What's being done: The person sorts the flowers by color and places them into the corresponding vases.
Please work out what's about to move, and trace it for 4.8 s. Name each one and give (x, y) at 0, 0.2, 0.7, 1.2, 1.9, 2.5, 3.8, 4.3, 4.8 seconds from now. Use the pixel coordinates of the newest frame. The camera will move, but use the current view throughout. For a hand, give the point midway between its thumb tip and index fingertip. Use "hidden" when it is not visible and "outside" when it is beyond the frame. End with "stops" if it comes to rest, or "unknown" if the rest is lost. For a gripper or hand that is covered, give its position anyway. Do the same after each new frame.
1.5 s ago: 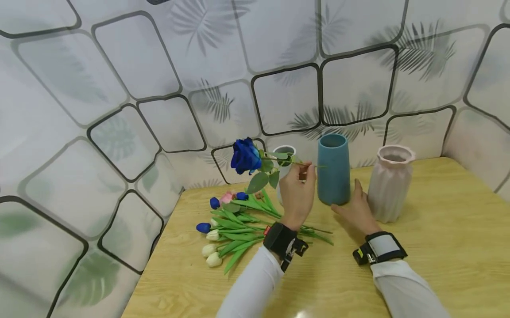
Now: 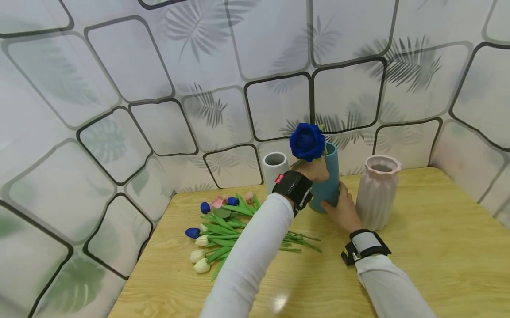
blue rose: (311, 136) (318, 136) (422, 165) (423, 167) (346, 121) hidden (313, 142) stops
right hand: (332, 190) (332, 190) (333, 190) (331, 189) (331, 190) (331, 189) (331, 193) (333, 199) (331, 202)

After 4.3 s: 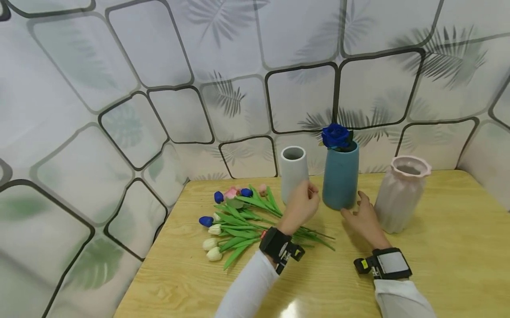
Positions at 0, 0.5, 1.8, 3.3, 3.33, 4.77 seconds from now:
blue tulip: (246, 193) (246, 193) (246, 193) (249, 200) (248, 199) (287, 219)
left hand: (314, 191) (276, 208) (281, 218) (284, 222) (284, 222) (316, 210)
right hand: (352, 198) (350, 201) (349, 205) (349, 191) (349, 190) (347, 185)

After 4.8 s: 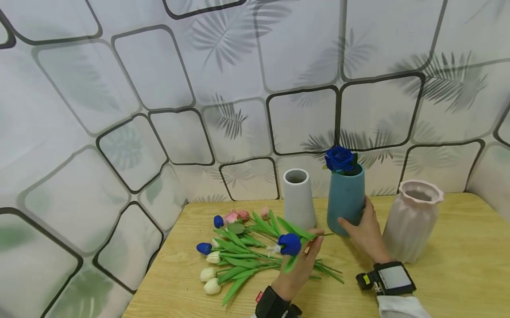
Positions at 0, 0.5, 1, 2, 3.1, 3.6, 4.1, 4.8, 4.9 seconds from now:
blue tulip: (291, 244) (316, 260) (336, 182) (359, 162) stops
left hand: (322, 235) (341, 201) (350, 177) (352, 187) (299, 240) (289, 240) (278, 243) (283, 248) (283, 244)

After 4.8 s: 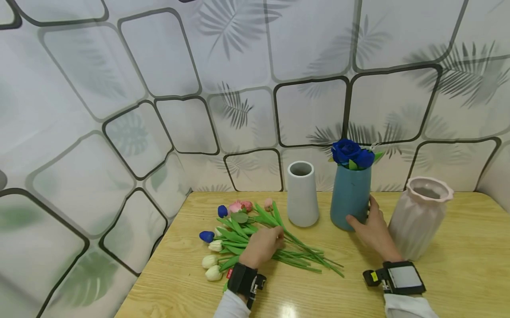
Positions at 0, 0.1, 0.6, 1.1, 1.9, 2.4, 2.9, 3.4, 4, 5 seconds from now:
white tulip: hidden (251, 230) (253, 225) (254, 220) (248, 222) (233, 220) (232, 218) (252, 260) (309, 178) (308, 154)
left hand: (285, 240) (285, 236) (285, 219) (290, 221) (293, 219) (291, 217) (292, 211) (289, 198) (302, 171) (286, 182)

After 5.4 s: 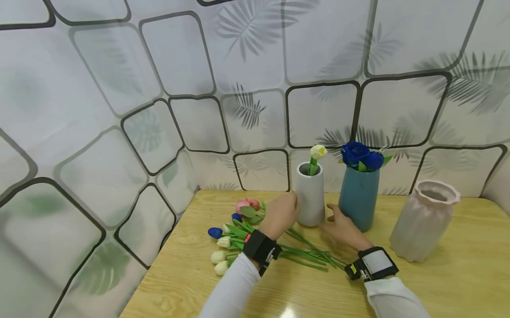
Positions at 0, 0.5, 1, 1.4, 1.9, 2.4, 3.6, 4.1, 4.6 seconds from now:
left hand: (294, 205) (288, 238) (295, 241) (293, 237) (280, 234) (281, 237) (293, 221) (304, 224) (316, 227)
right hand: (323, 214) (325, 228) (324, 234) stops

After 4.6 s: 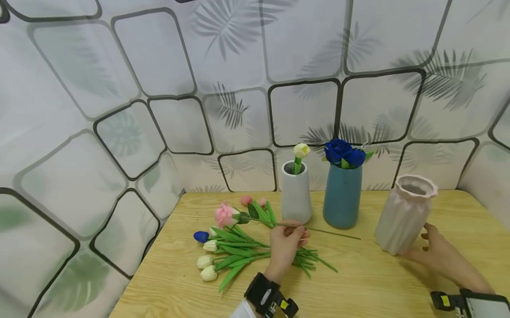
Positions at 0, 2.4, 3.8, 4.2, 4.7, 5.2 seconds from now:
pink rose: (229, 216) (397, 189) (403, 122) (391, 130) stops
left hand: (303, 225) (405, 198) (416, 190) (386, 211) (336, 239) (286, 230)

